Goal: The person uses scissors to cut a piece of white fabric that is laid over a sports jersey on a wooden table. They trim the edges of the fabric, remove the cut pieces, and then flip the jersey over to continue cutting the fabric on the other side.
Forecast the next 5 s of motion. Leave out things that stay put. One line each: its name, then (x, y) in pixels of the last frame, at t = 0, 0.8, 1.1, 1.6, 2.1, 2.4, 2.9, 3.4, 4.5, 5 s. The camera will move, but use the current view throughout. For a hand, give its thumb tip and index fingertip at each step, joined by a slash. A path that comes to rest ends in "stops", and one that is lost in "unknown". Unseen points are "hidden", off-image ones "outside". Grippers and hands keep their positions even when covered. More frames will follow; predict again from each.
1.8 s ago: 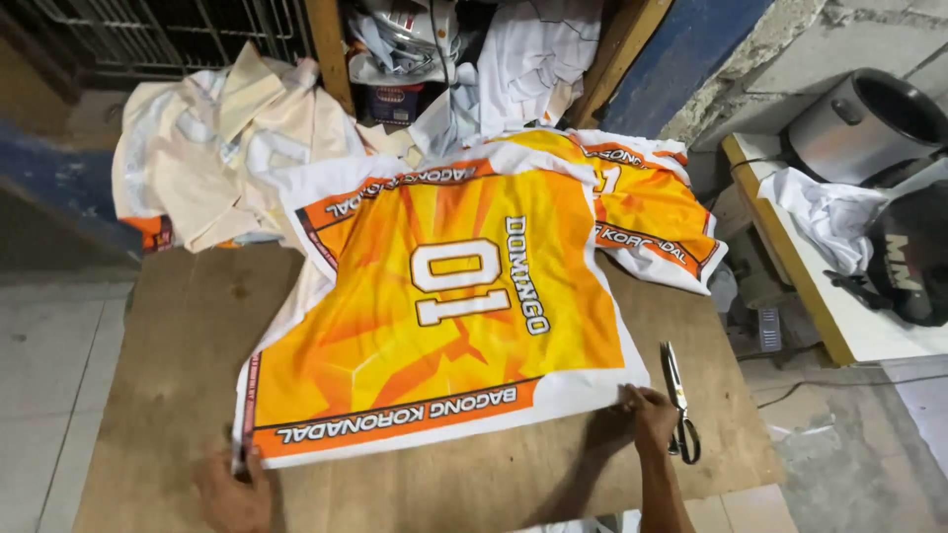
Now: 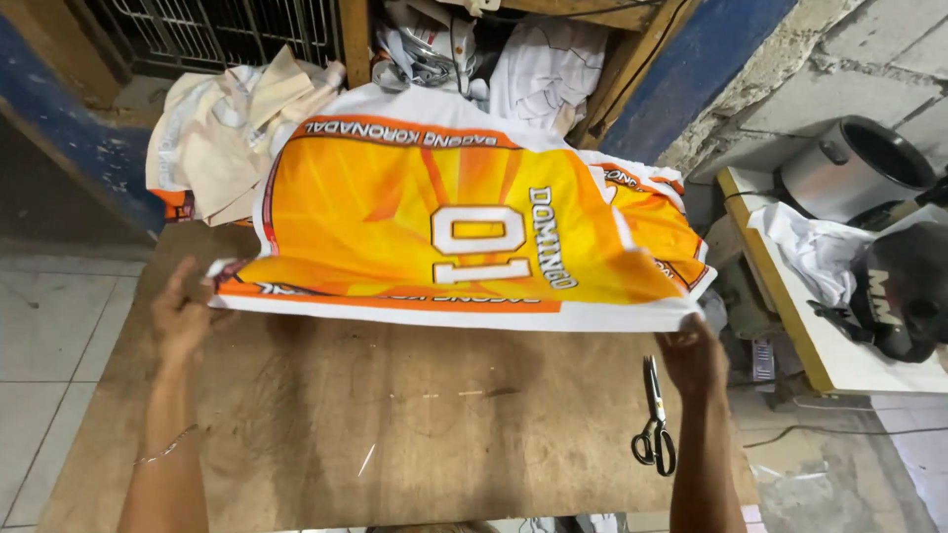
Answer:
orange DOMINGO 01 jersey panel: (444, 230) (430, 346) (433, 400) (432, 435) (423, 393) (415, 385) (403, 385) (404, 399) (399, 376) (397, 371)
left hand: (211, 282)/(194, 261) (223, 458)/(211, 451) outside (183, 517)/(173, 513) (311, 360)/(313, 333) (250, 312)/(233, 298) (247, 368)/(216, 341) (203, 427)/(198, 413) (204, 309)/(206, 310) (206, 299)/(203, 306)
right hand: (686, 316)/(681, 300) (621, 485)/(630, 484) outside (643, 513)/(640, 494) (580, 425)/(593, 414) (586, 424)/(597, 415) (574, 424)/(596, 407) (601, 431)/(599, 428) (569, 291)/(573, 295) (568, 282)/(574, 283)

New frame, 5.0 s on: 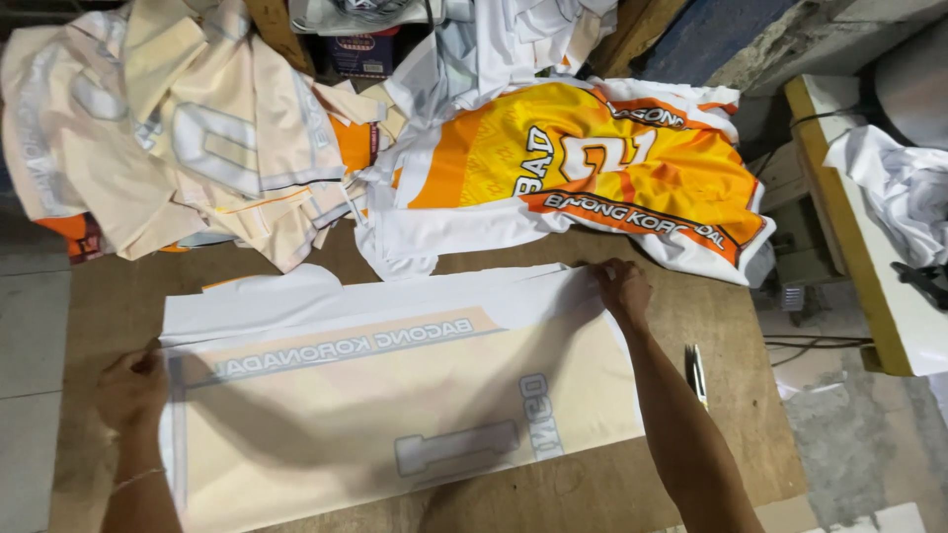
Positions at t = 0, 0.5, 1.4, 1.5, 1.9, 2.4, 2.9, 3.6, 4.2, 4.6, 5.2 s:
orange DOMINGO 01 jersey panel: (403, 400) (415, 429) (419, 425) (422, 420) (422, 421) (421, 420) (398, 436) (398, 436) (398, 436) (417, 438) (413, 440)
black-handled scissors: (696, 378) (696, 378) (696, 378) (696, 378) (696, 378) (696, 378) (696, 378) (695, 407) (694, 414) stops
left hand: (159, 348)/(158, 355) (256, 443)/(206, 427) (184, 388)/(184, 381) (182, 386)/(182, 379) (177, 389)/(186, 373) (182, 386)/(187, 377) (268, 419)/(230, 389) (561, 491)/(550, 438) (620, 466)/(614, 464) (633, 472)/(624, 461) (630, 472)/(620, 468)
right hand: (595, 267)/(601, 265) (559, 415)/(587, 384) (516, 367)/(512, 348) (501, 373)/(498, 351) (493, 373)/(497, 345) (492, 373)/(496, 345) (530, 403)/(549, 382) (686, 454)/(691, 434) (694, 456)/(704, 445) (698, 456)/(709, 447) (702, 456)/(711, 448)

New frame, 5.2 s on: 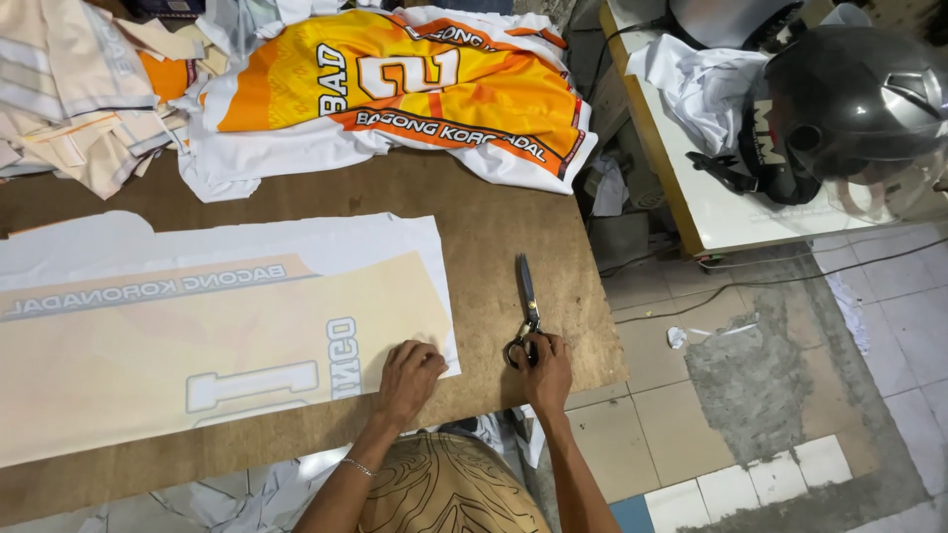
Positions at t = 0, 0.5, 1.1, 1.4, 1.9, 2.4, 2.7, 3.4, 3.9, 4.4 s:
black-handled scissors: (530, 317) (528, 316) (487, 471) (449, 428) (447, 419) (436, 402) (432, 386) (458, 368) (464, 351) (457, 334)
left hand: (446, 367)/(441, 367) (457, 380)/(450, 367) (414, 369)/(415, 341) (408, 372)/(402, 324) stops
right hand: (519, 348)/(528, 340) (521, 350)/(528, 336) (478, 517)/(502, 488) (437, 462)/(463, 458) (425, 448)/(457, 445) (405, 421)/(435, 431) (399, 403)/(423, 418) (447, 403)/(470, 398) (468, 396)/(479, 382) (457, 377)/(477, 365)

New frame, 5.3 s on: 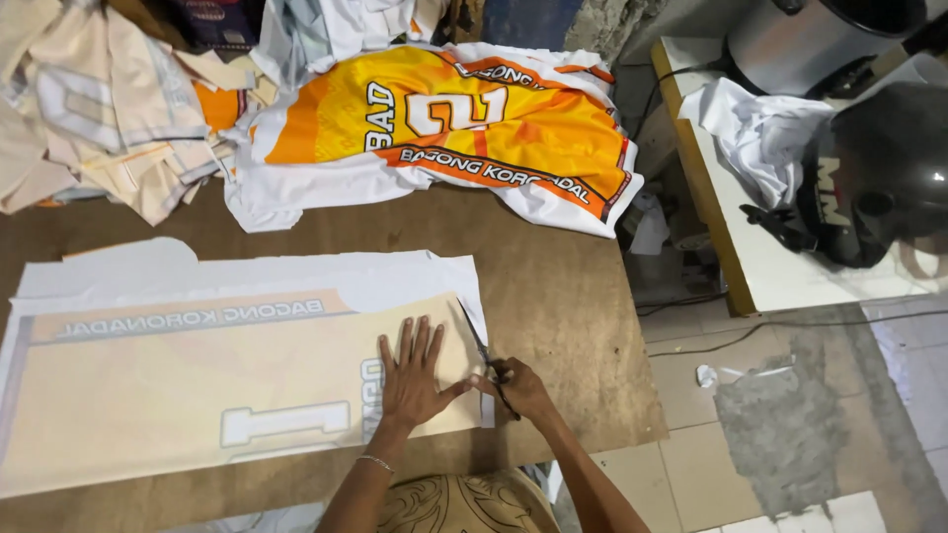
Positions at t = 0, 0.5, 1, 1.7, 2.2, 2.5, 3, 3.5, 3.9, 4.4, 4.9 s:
black-handled scissors: (487, 360) (499, 336) (489, 274) (469, 278) (444, 286) (432, 292) (402, 318) (376, 332) (345, 318) (369, 287) (352, 278)
left hand: (472, 386)/(444, 325) (473, 382)/(451, 326) (473, 376)/(456, 328) (469, 375)/(458, 332) (468, 377)/(458, 330) (468, 379)/(458, 332) (396, 368)/(393, 360) (342, 384)/(333, 367) (333, 384)/(333, 363) (346, 384)/(334, 352) (351, 390)/(336, 354)
right hand: (464, 378)/(491, 375) (487, 354)/(504, 345) (517, 289)/(514, 273) (494, 295)/(489, 274) (467, 307)/(464, 282) (459, 319)/(456, 288) (416, 353)/(438, 323) (370, 361)/(397, 353) (325, 356)/(365, 351) (391, 316)/(399, 283) (372, 301)/(382, 285)

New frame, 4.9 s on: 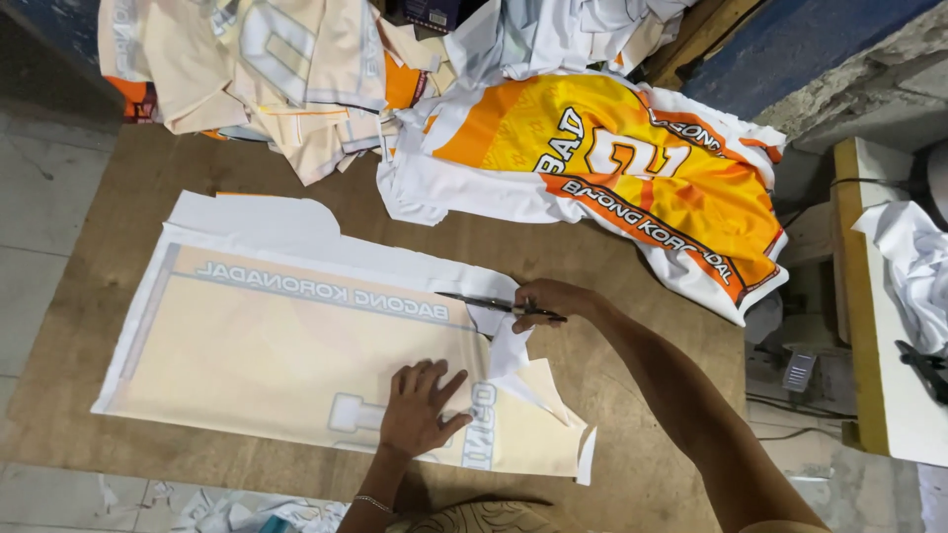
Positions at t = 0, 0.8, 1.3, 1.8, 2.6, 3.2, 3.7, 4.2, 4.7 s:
black-handled scissors: (498, 305) (443, 301) (412, 295) (361, 285) (309, 273) (276, 266) (239, 256) (203, 248) (379, 269)
left hand: (472, 418)/(461, 375) (478, 416)/(458, 377) (482, 415)/(461, 377) (473, 428)/(463, 374) (455, 432)/(461, 380) (452, 431)/(460, 376) (449, 428)/(459, 378) (419, 424)/(426, 360) (358, 266)/(323, 241)
right hand: (513, 335)/(526, 321) (459, 330)/(473, 307) (418, 321)/(439, 306) (369, 313)/(391, 295) (321, 306)/(342, 279) (286, 298)/(312, 274) (252, 290)/(274, 259) (215, 285)/(245, 251) (353, 309)/(396, 294)

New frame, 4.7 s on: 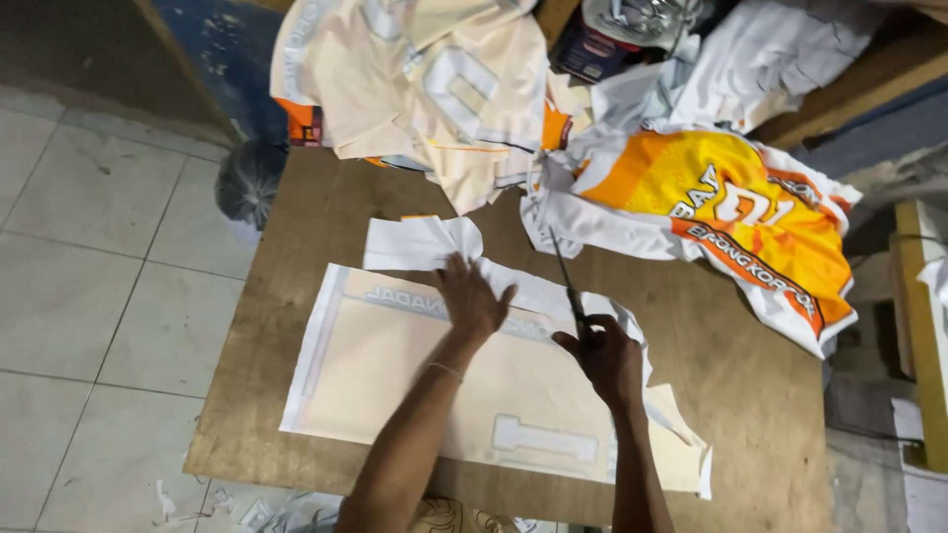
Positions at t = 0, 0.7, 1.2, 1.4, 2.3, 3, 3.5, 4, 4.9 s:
orange DOMINGO 01 jersey panel: (489, 378) (502, 373) (595, 362) (596, 368) (580, 371) (582, 368) (588, 366) stops
black-handled scissors: (573, 299) (617, 370) (601, 431) (535, 505) (458, 504) (458, 470) (457, 423) (456, 401) (454, 384)
left hand: (519, 290)/(477, 263) (438, 392)/(435, 367) (453, 456)/(449, 427) (439, 461)/(439, 448) (443, 444)/(425, 428) stops
right hand: (553, 336)/(584, 323) (622, 400)/(630, 391) (619, 455)/(618, 442) outside/(551, 525) (454, 529)/(447, 528) (447, 489)/(451, 492) (450, 436)/(451, 454) (447, 412)/(450, 432) (439, 394)/(454, 406)

